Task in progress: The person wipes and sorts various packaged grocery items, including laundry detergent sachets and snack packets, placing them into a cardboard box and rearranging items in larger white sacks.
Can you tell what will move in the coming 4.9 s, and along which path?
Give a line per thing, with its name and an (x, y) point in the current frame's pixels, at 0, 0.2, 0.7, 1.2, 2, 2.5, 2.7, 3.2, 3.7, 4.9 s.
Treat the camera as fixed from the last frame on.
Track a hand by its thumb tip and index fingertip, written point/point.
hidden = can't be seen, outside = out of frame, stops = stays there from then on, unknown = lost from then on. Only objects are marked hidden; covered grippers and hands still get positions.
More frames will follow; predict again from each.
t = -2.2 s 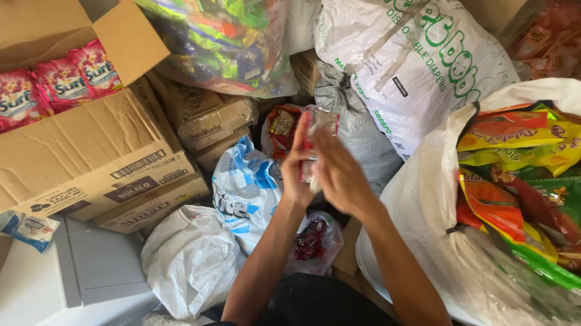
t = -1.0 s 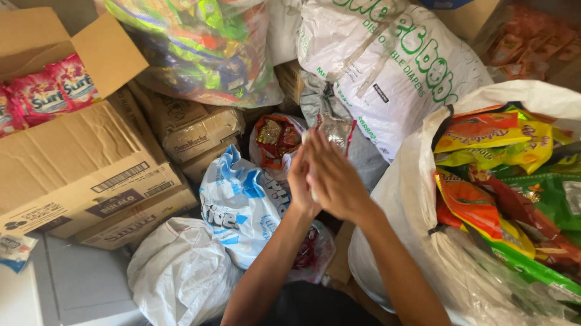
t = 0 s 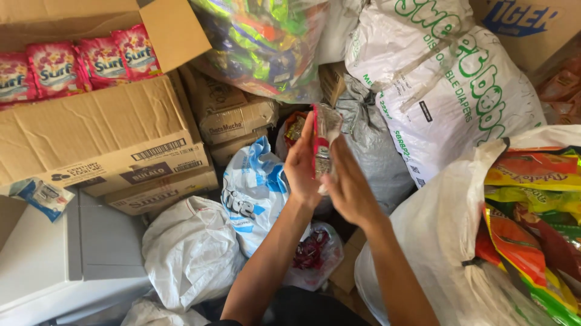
pink Surf detergent sachet: (324, 140) (311, 138) (297, 131) (208, 117) (2, 19) (93, 74) (95, 69) (79, 66) (79, 69) (99, 76)
crumpled white wipe: (325, 186) (323, 171) (332, 113) (238, 97) (34, 10) (106, 49) (101, 50) (93, 61) (90, 57) (121, 66)
left hand: (306, 142)/(312, 113) (288, 135)/(297, 112) (283, 141)/(282, 127) (196, 122)/(195, 115) outside (78, 82)/(63, 49) (93, 93)/(78, 57) (84, 96)/(75, 62) (78, 96)/(65, 57) (95, 108)/(89, 66)
right hand: (321, 173)/(330, 138) (310, 178)/(314, 149) (316, 119)/(314, 114) (232, 95)/(228, 101) outside/(22, 12) (114, 61)/(109, 51) (110, 64)/(95, 44) (89, 86)/(93, 62) (85, 84)/(84, 54) (132, 70)/(116, 50)

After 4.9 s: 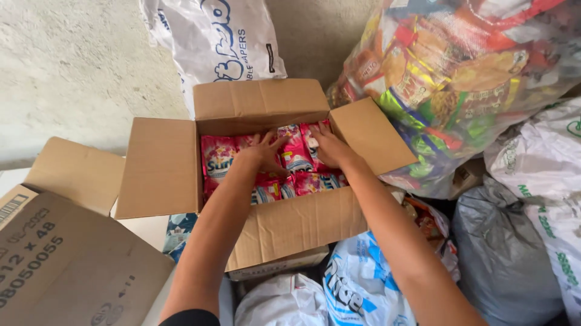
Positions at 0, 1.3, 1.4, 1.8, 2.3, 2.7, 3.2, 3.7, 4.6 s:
pink Surf detergent sachet: (294, 149) hidden hidden hidden hidden hidden hidden hidden (321, 156)
pink Surf detergent sachet: hidden hidden hidden hidden hidden (403, 317) outside outside (495, 310)
crumpled white wipe: (312, 142) (548, 320) outside outside outside (391, 324) outside outside (529, 300)
left hand: (290, 176)/(287, 138) (512, 305)/(525, 299) (513, 320)/(524, 313) outside outside (414, 319)/(410, 311) (443, 323)/(435, 320) outside/(483, 307) (496, 299)/(486, 274)
right hand: (323, 148)/(311, 128) (541, 316)/(536, 301) outside/(533, 316) outside outside/(407, 323) outside outside outside (534, 313)/(533, 304)

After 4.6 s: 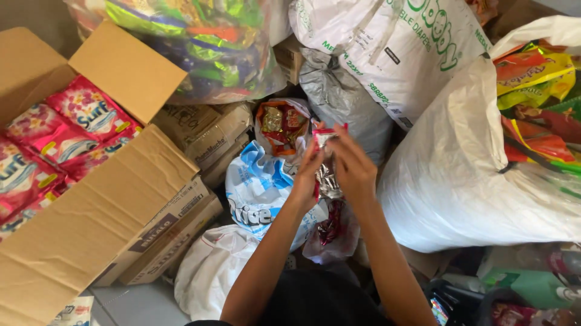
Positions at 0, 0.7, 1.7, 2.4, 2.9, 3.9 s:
pink Surf detergent sachet: (328, 161) (325, 135) (328, 116) (341, 127) (349, 126) (352, 106)
crumpled white wipe: (325, 139) (315, 106) (347, 135) (349, 108) (372, 77) (347, 104)
left hand: (320, 153)/(312, 136) (323, 116)/(314, 114) (303, 101)/(325, 100) (326, 117)/(335, 113) (334, 112)/(342, 111) (328, 104)/(339, 95)
right hand: (335, 148)/(327, 141) (319, 103)/(315, 99) (340, 128)/(337, 125) (347, 97)/(343, 95) (371, 78)/(371, 73) (348, 105)/(346, 101)

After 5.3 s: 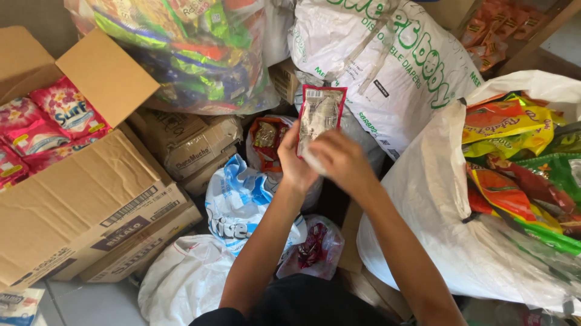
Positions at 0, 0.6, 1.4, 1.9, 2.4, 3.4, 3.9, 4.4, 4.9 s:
pink Surf detergent sachet: (320, 120) (306, 125) (339, 143) (334, 140) (328, 122) (314, 127) (312, 133) (325, 147) (322, 140)
crumpled white wipe: (313, 159) (321, 162) (346, 131) (330, 129) (313, 164) (327, 161) (354, 158) (340, 154) (336, 167)
left hand: (295, 123)/(315, 118) (292, 139)/(300, 125) (338, 143)/(338, 112) (322, 155)/(329, 131) (311, 127)/(312, 104) (306, 130)/(329, 128) (299, 121)/(318, 119) (313, 134)/(334, 135) (300, 125)/(327, 121)
right hand: (316, 149)/(309, 145) (323, 152)/(316, 149) (350, 121)/(346, 121) (332, 122)/(329, 115) (315, 155)/(308, 150) (327, 152)/(325, 147) (359, 146)/(353, 144) (340, 141)/(337, 140) (339, 157)/(332, 154)

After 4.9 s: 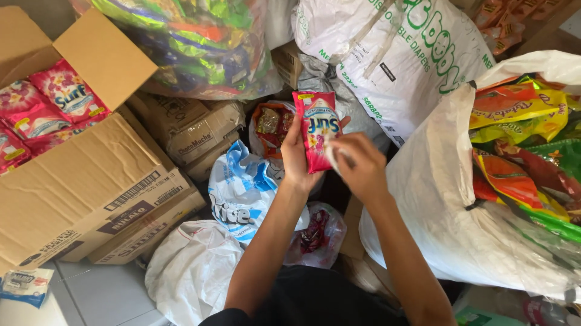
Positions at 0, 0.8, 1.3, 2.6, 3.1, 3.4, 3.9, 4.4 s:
pink Surf detergent sachet: (319, 129) (333, 121) (344, 141) (333, 155) (329, 154) (333, 155) (332, 155) (321, 139)
crumpled white wipe: (332, 156) (328, 152) (343, 113) (356, 122) (360, 121) (342, 121) (334, 102) (317, 151)
left hand: (296, 114)/(324, 110) (299, 114)/(318, 105) (327, 126)/(346, 118) (331, 152)/(326, 135) (329, 133)/(332, 125) (334, 149)/(331, 130) (344, 159)/(344, 128) (307, 119)/(311, 113)
right hand: (335, 146)/(328, 143) (329, 139)/(320, 138) (345, 117)/(340, 108) (365, 121)/(356, 114) (368, 126)/(362, 120) (346, 123)/(339, 116) (344, 111)/(333, 108) (328, 157)/(314, 151)

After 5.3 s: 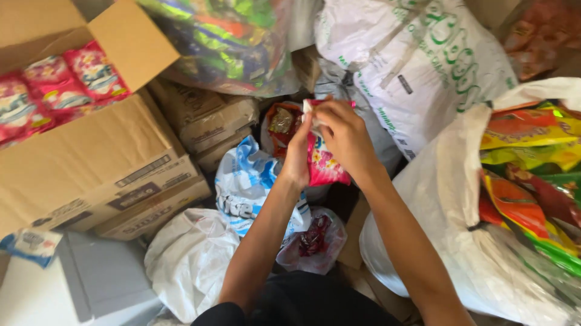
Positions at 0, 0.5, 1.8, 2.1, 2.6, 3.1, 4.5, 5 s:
pink Surf detergent sachet: (327, 147) (185, 138) outside outside (6, 116) (8, 122) hidden hidden
crumpled white wipe: (310, 114) (242, 159) outside outside outside (29, 107) (281, 129) (388, 182)
left hand: (307, 111)/(331, 116) (167, 122)/(169, 119) outside outside (28, 146)/outside (13, 145)/outside (273, 137)/(267, 106) (378, 186)/(382, 177)
right hand: (319, 120)/(311, 115) (238, 153)/(227, 141) outside outside (32, 146)/outside (53, 143)/(3, 96) (279, 127)/(285, 106) (387, 191)/(395, 165)

